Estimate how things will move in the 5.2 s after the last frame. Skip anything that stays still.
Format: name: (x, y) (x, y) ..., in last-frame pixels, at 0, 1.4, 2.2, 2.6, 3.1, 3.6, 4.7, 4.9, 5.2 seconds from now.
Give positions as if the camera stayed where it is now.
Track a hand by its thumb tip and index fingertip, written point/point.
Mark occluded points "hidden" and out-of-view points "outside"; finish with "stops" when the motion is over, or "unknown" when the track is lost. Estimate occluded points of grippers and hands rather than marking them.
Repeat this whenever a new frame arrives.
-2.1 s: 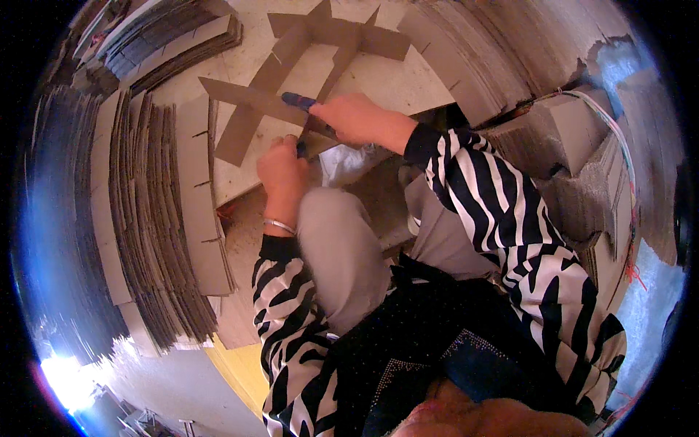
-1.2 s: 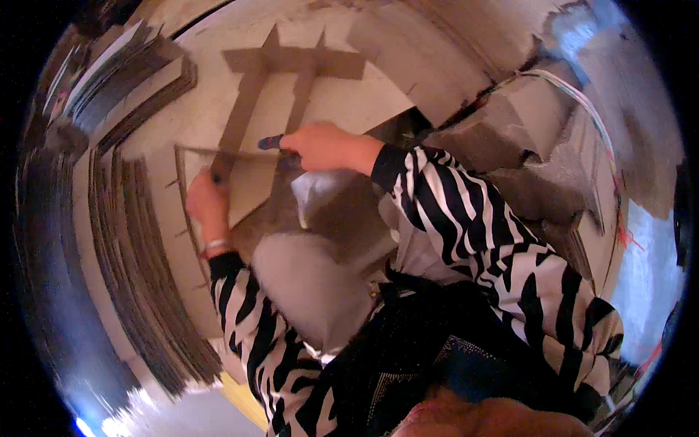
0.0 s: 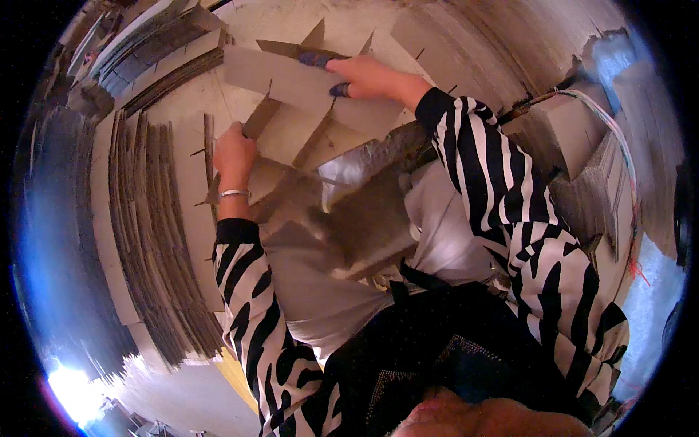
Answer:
cardboard divider grid: (282, 137) (270, 88) (167, 175) hidden hidden hidden hidden hidden hidden
stack of cardboard strips: hidden hidden (653, 120) (653, 120) (653, 120) (653, 117) outside (387, 46) (425, 66)
left hand: (243, 138)/(240, 133) (259, 142)/(247, 101) (168, 213)/(150, 188) (470, 140)/(478, 94) (612, 149)/(604, 127) (644, 113)/(637, 117) outside (362, 50)/(341, 40) (411, 83)/(393, 73)
right hand: (344, 91)/(331, 76) (390, 139)/(390, 134) (473, 206)/(462, 185) (651, 313)/(655, 282) (658, 206)/(655, 193) (657, 223)/(652, 209) (497, 3)/outside (401, 44)/(411, 38) (437, 95)/(442, 91)

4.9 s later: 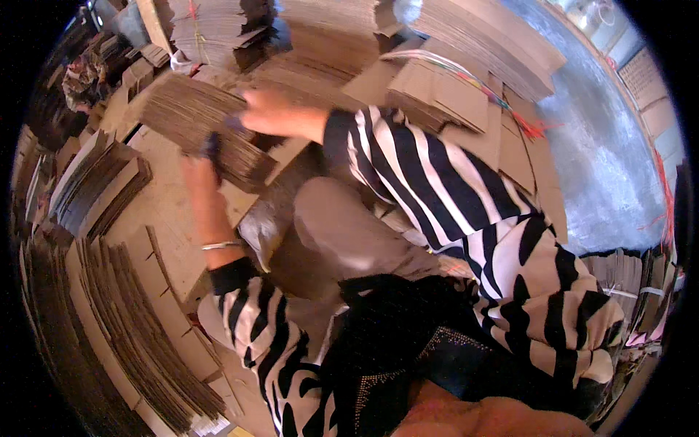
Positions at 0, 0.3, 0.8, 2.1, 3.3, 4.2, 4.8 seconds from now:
stack of cardboard strips: (205, 126) (272, 122) (270, 122) (270, 148) stops
slotted cardboard strip: hidden hidden hidden (260, 139) (145, 223) (185, 209) (160, 246)
long slotted cardboard strip: hidden hidden hidden (153, 303) (151, 259) (213, 252) (198, 263)
long slotted cardboard strip: hidden hidden hidden hidden hidden (151, 294) (162, 283)
left hand: (209, 135)/(199, 133) (277, 142)/(264, 141) (290, 171)/(278, 163) (264, 202)/(252, 183) (158, 279)/(158, 278) (163, 288)/(153, 290) (161, 278)/(154, 271)
right hand: (234, 115)/(247, 105) (307, 142)/(313, 136) (323, 154)/(325, 145) (301, 147)/(296, 134) (209, 226)/(201, 226) (237, 215)/(230, 211) (219, 239)/(206, 238)

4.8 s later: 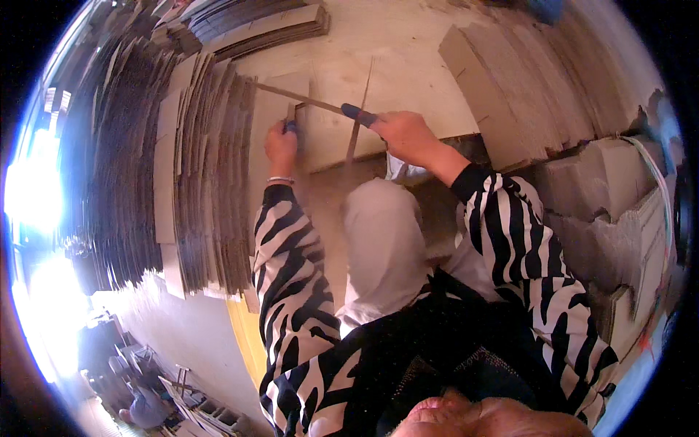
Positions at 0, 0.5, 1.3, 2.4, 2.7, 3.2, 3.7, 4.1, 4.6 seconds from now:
slotted cardboard strip: (322, 106) (333, 102) (336, 101) (360, 85) (371, 55) (380, 55) (379, 51) (385, 50) (389, 51)
long slotted cardboard strip: (354, 142) (362, 139) (363, 143) (353, 155) (356, 122) (339, 152) (341, 148) (346, 139) (356, 145)
long slotted cardboard strip: (291, 137) (312, 136) (314, 134) (318, 150) (329, 122) (315, 143) (307, 131) (303, 134) (312, 120)
slotted cardboard strip: hidden hidden hidden (469, 97) (500, 71) (325, 117) (329, 127) (333, 118) (332, 125)
left hand: (291, 132)/(286, 122) (293, 127)/(302, 121) (295, 131)/(295, 132) (285, 214)/(284, 193) (315, 154)/(309, 139) (303, 153)/(303, 142) (300, 141)/(296, 134) (329, 163)/(330, 152) (313, 141)/(309, 128)
right hand: (385, 132)/(372, 124) (392, 129)/(381, 123) (396, 126)/(382, 120) (492, 132)/(503, 110) (523, 124)/(528, 114) (384, 133)/(375, 116) (389, 143)/(371, 128) (391, 138)/(374, 124) (405, 156)/(391, 148)

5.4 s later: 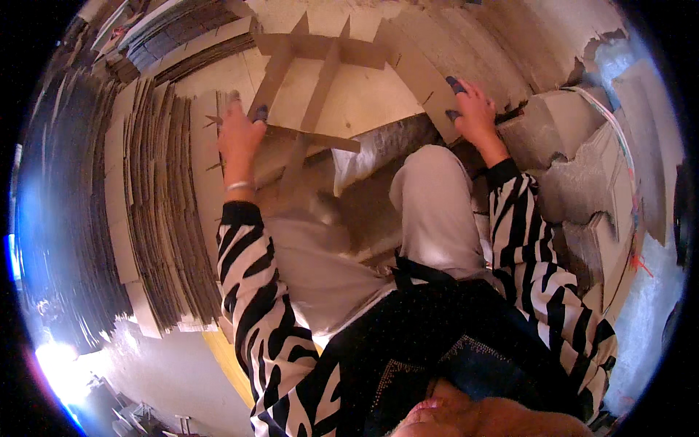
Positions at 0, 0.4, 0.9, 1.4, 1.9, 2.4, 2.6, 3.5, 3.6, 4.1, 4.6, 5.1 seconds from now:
slotted cardboard strip: (322, 47) hidden hidden hidden hidden (311, 66) (308, 59) hidden hidden hidden hidden hidden
long slotted cardboard strip: (310, 120) (309, 125) (307, 134) (304, 136) (307, 137) (306, 134) (307, 134) hidden hidden hidden hidden hidden
long slotted cardboard strip: (260, 107) (261, 114) (257, 118) (257, 122) (258, 123) (256, 123) (256, 125) (245, 145) (188, 144) (119, 190) (114, 188) hidden
slotted cardboard strip: (286, 133) (295, 144) (290, 155) (291, 155) (290, 155) (284, 158) (284, 156) hidden hidden hidden hidden hidden
slotted cardboard strip: (421, 76) (302, 50) (288, 55) (289, 74) (297, 93) (299, 101) (300, 102) hidden hidden hidden hidden hidden
slotted cardboard strip: hidden (313, 21) (320, 36) (326, 50) (326, 50) (321, 53) (328, 42) (341, 44) (333, 44) (317, 85) (313, 85) (246, 98)
long slotted cardboard strip: hidden hidden hidden hidden hidden hidden hidden hidden hidden (208, 192) (213, 182) (270, 152)
left hand: (251, 120)/(237, 113) (255, 127)/(248, 125) (251, 133)/(246, 129) (251, 133)/(247, 130) (252, 131)/(247, 130) (250, 135)/(246, 132) (243, 134)/(238, 129) (226, 151)/(217, 123) (167, 168)/(156, 131) (131, 230)/(121, 213) (225, 158)/(213, 157) (264, 151)/(267, 150)
right hand: (455, 113)/(457, 95) (373, 52)/(372, 48) (351, 54)/(347, 42) (356, 89)/(347, 78) (358, 104)/(345, 98) (374, 62)/(365, 44) (372, 52)/(373, 36) (365, 55)/(362, 47) (358, 55)/(355, 44) (355, 101)/(348, 90) (368, 111)/(361, 99) (325, 121)/(312, 116)

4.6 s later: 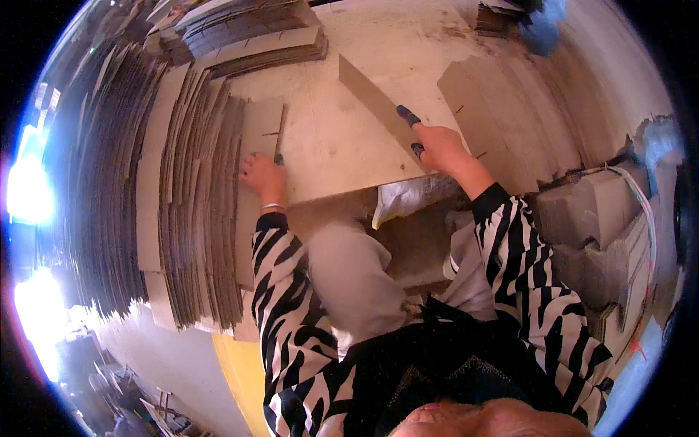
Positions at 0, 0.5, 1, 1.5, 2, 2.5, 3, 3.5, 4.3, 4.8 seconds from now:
slotted cardboard strip: (382, 109) (316, 110) (354, 120) (356, 119) (331, 121) (338, 134) (369, 114) (393, 79) (395, 86) (402, 80)
long slotted cardboard strip: (260, 180) (326, 165) (359, 174) (367, 166) (360, 168) (356, 180) (356, 169) (367, 144) (357, 181) (370, 167)
long slotted cardboard strip: hidden (257, 185) (257, 185) (263, 159) (312, 158) (299, 155) (308, 160) (329, 135) (311, 153) (323, 157)
slotted cardboard strip: hidden hidden hidden hidden hidden hidden hidden (436, 62) (336, 145) (347, 150)
left hand: (276, 159)/(264, 156) (319, 162)/(322, 161) (341, 159)/(336, 153) (271, 174)/(264, 169) (300, 153)/(305, 152) (282, 150)/(288, 147) (268, 215)/(266, 199) (312, 179)/(302, 163) (312, 161)/(309, 152) (352, 186)/(351, 182)
right hand: (430, 147)/(425, 132) (391, 150)/(379, 143) (401, 153)/(392, 141) (397, 153)/(388, 144) (392, 156)/(380, 146) (391, 154)/(377, 146) (446, 130)/(452, 108) (477, 138)/(477, 122) (399, 168)/(388, 156) (396, 183)/(385, 177)

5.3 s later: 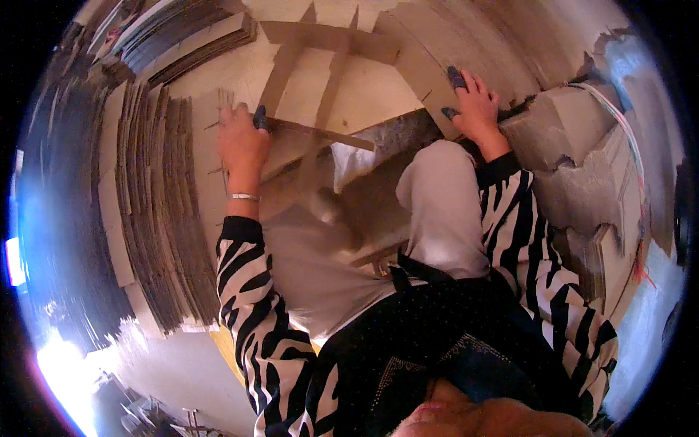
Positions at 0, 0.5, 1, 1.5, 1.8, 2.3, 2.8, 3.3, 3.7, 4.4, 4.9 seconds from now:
slotted cardboard strip: (330, 38) (326, 42) (322, 46) (320, 51) (330, 49) (327, 51) (330, 55) (322, 49) (323, 53) (326, 59) (297, 35)
long slotted cardboard strip: (320, 126) (313, 129) (312, 133) (309, 134) (312, 133) (307, 136) (309, 143) (308, 139) (307, 138) (305, 148) hidden
long slotted cardboard strip: (263, 109) (258, 118) (259, 119) (257, 120) (261, 116) (258, 117) (256, 121) (255, 119) (258, 111) (252, 134) (269, 129)
slotted cardboard strip: (306, 131) (300, 150) (299, 150) (295, 151) (296, 148) (294, 149) (293, 155) (287, 153) (283, 156) (274, 156) hidden
slotted cardboard strip: (421, 71) (292, 67) (295, 70) (292, 84) (298, 80) (288, 82) (294, 89) (288, 85) (290, 91) (296, 97) hidden
left hand: (254, 126)/(245, 110) (252, 133)/(247, 130) (252, 131)/(248, 126) (251, 126)/(249, 122) (251, 122)/(250, 118) (250, 125)/(249, 122) (251, 128)/(248, 127) (249, 132)/(242, 129) (256, 116)/(250, 109) (209, 154)/(198, 147) (268, 138)/(253, 102)
right hand: (450, 105)/(452, 86) (347, 65)/(345, 49) (363, 80)/(350, 68) (362, 96)/(347, 89) (362, 95)/(348, 86) (354, 98)/(340, 90) (367, 109)/(350, 97) (360, 104)/(343, 95) (358, 105)/(342, 99) (352, 113)/(344, 103) (424, 102)/(427, 85)

